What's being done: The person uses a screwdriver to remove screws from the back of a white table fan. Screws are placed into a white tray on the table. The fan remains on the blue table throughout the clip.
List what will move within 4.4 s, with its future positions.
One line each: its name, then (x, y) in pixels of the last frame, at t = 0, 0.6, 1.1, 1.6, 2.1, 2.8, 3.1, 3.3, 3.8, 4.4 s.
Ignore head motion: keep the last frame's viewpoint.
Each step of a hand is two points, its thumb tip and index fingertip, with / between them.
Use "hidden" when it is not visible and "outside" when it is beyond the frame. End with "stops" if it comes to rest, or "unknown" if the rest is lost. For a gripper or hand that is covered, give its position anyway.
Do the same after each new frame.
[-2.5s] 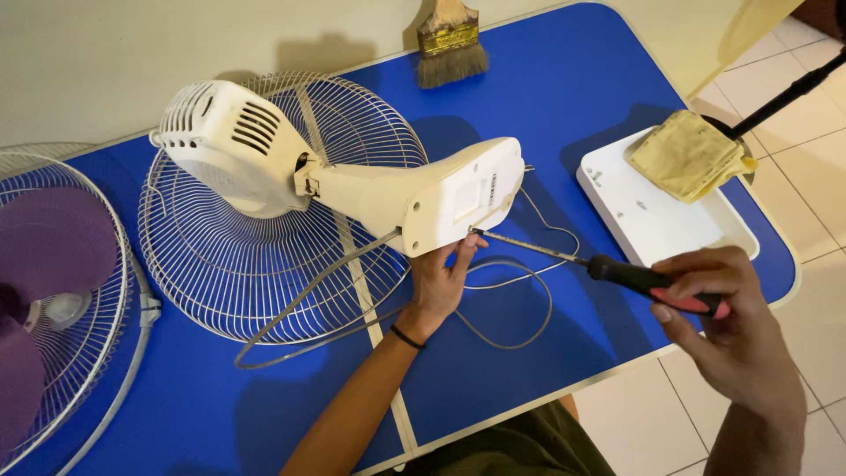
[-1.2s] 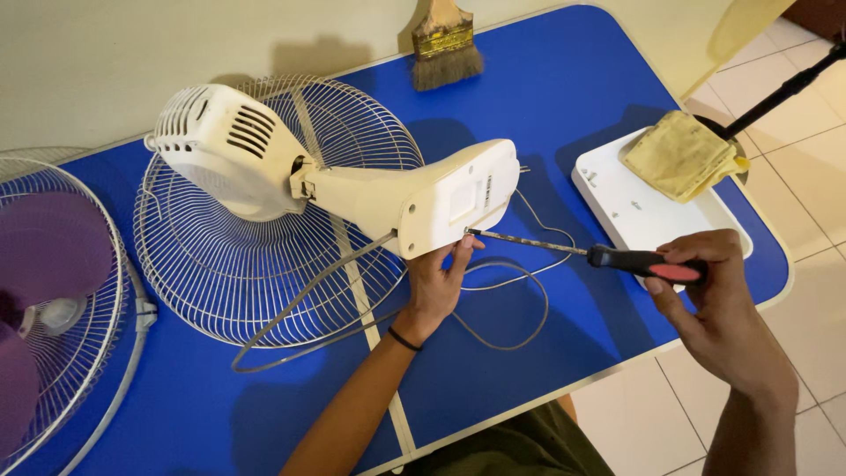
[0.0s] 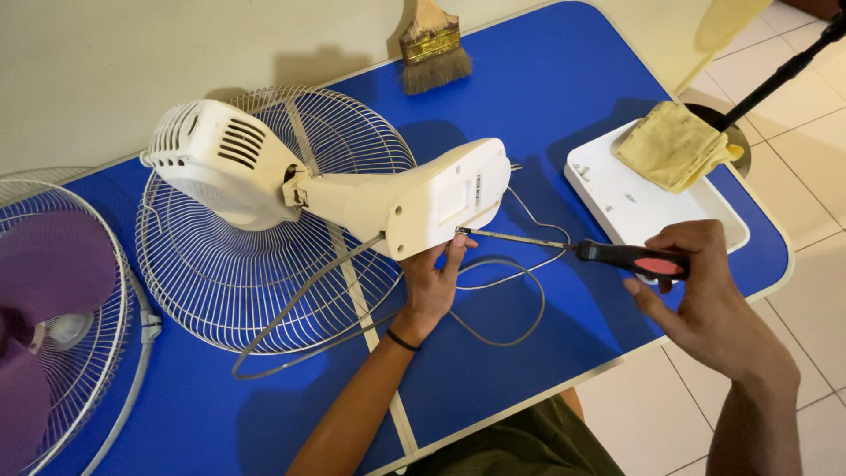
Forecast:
right hand: (630, 285)/(655, 243) (634, 264)/(647, 235) (638, 255)/(651, 228) (640, 259)/(666, 227) (636, 266)/(664, 234) (633, 272)/(659, 241) (629, 283)/(657, 249) (631, 276)/(646, 256) (631, 277)/(663, 256) (634, 280)/(657, 257)

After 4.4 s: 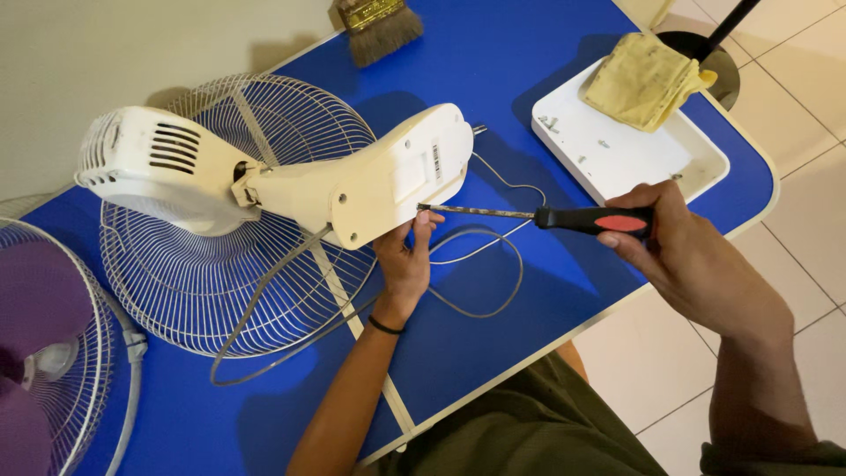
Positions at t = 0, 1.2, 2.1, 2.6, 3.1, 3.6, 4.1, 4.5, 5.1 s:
right hand: (603, 238)/(626, 210) (607, 243)/(624, 215) (606, 233)/(631, 209) (596, 237)/(620, 204) (594, 252)/(622, 207) (602, 233)/(624, 225) (609, 239)/(613, 207) (603, 226)/(616, 207) (612, 220)/(632, 205)

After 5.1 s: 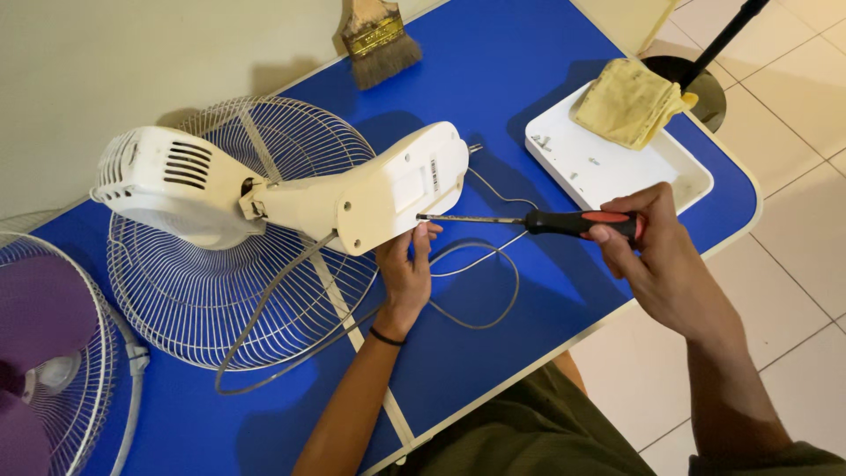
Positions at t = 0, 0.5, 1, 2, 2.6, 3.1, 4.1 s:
right hand: (600, 230)/(618, 215) (592, 245)/(620, 219) (590, 240)/(611, 215) (589, 247)/(612, 213) (583, 252)/(606, 213) (589, 240)/(613, 210) (597, 224)/(609, 207)

